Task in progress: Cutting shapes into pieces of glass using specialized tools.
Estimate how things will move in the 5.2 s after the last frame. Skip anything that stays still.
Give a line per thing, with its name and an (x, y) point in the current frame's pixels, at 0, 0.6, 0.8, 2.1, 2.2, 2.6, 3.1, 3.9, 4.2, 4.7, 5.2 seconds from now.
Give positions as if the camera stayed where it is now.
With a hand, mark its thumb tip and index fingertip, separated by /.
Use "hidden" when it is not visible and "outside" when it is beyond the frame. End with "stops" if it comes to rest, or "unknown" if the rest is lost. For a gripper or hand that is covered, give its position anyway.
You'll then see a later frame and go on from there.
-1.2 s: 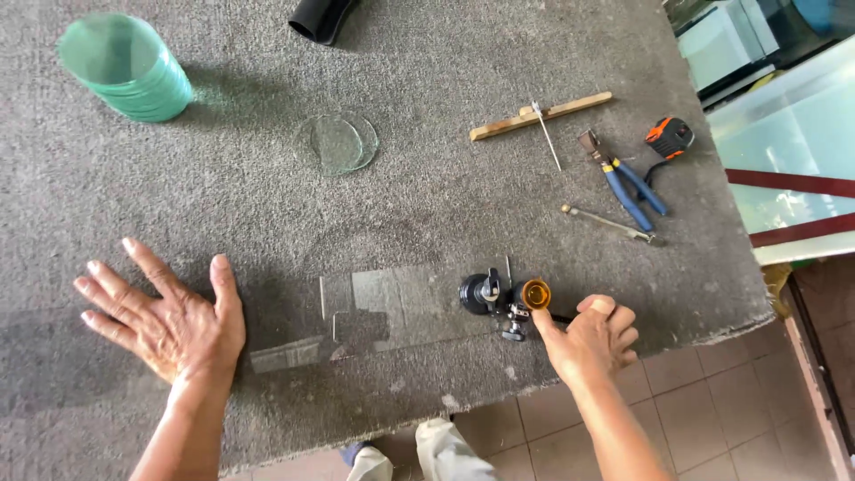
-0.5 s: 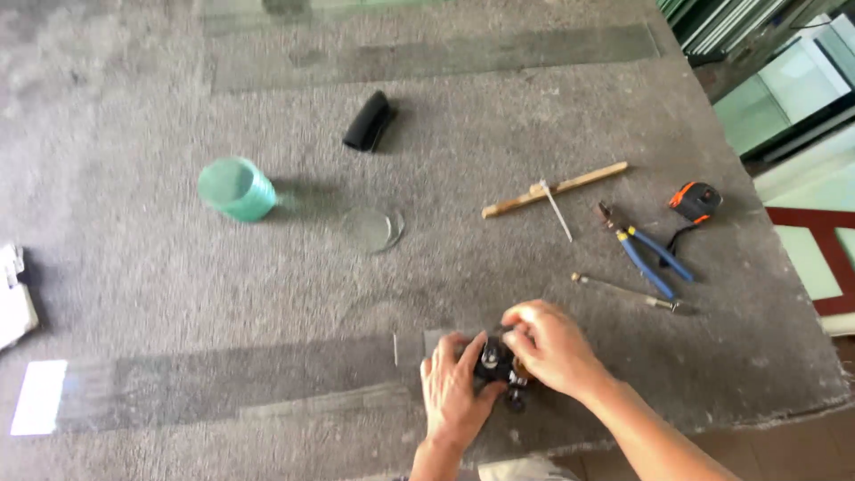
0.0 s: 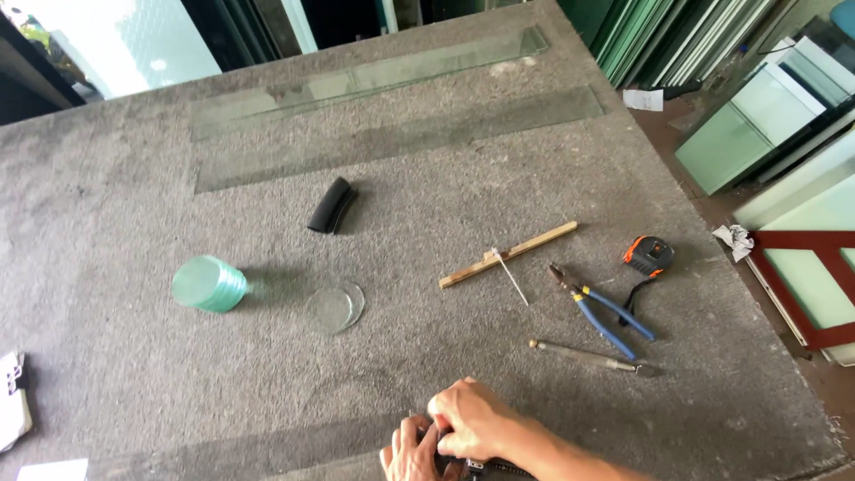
black circle glass cutter with orange cap: (461, 464) (390, 316) (381, 318) stops
pen-style glass cutter with brass end: (592, 358) (585, 370) (563, 412) outside outside outside outside (463, 468) (465, 466) outside outside
long clear glass strip: (261, 461) (261, 461) (261, 461) (261, 461) (261, 461) (261, 461) (261, 461) (261, 461) (261, 461) (261, 461) (272, 480)
left hand: (451, 472)/(443, 416) (392, 339)/(386, 337) (387, 338)/(356, 327) (305, 425)/(262, 406) (306, 425)/(263, 405) (306, 424)/(264, 405) (307, 425)/(265, 406) (302, 424)/(262, 405) (302, 424)/(263, 404) (284, 459)/(245, 439) outside
right hand: (444, 451)/(450, 428) (591, 380)/(597, 366) (571, 426)/(579, 414) outside outside outside outside (432, 439)/(441, 444) (436, 442)/(446, 447) outside/(523, 476) outside/(523, 474)

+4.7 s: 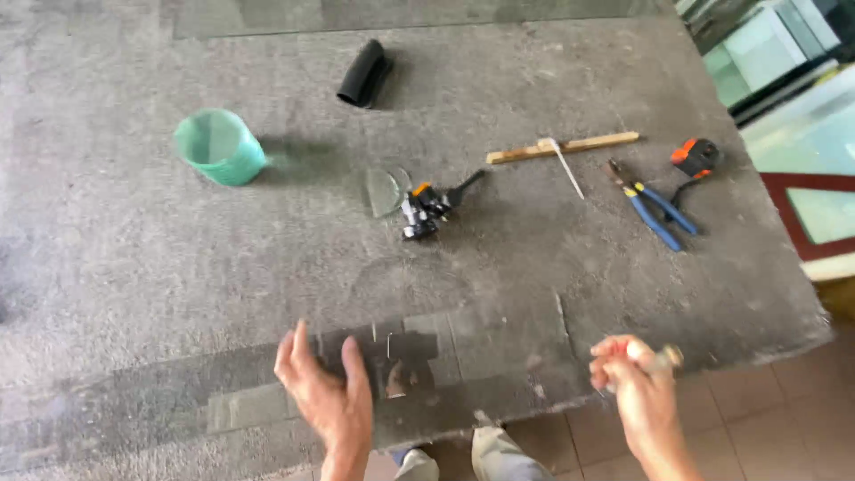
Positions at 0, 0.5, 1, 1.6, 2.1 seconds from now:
pen-style glass cutter with brass end: (635, 371) (608, 384) (641, 356) (562, 379) (544, 346)
long clear glass strip: (261, 389) (298, 375) (315, 357) (327, 348) (332, 348)
left hand: (351, 340)/(301, 321) (420, 383)/(428, 391) (444, 344)/(460, 342) stops
right hand: (607, 354)/(598, 348) (585, 362)/(574, 355) (608, 336)/(607, 342) (554, 359)/(550, 370) (550, 335)/(526, 326)

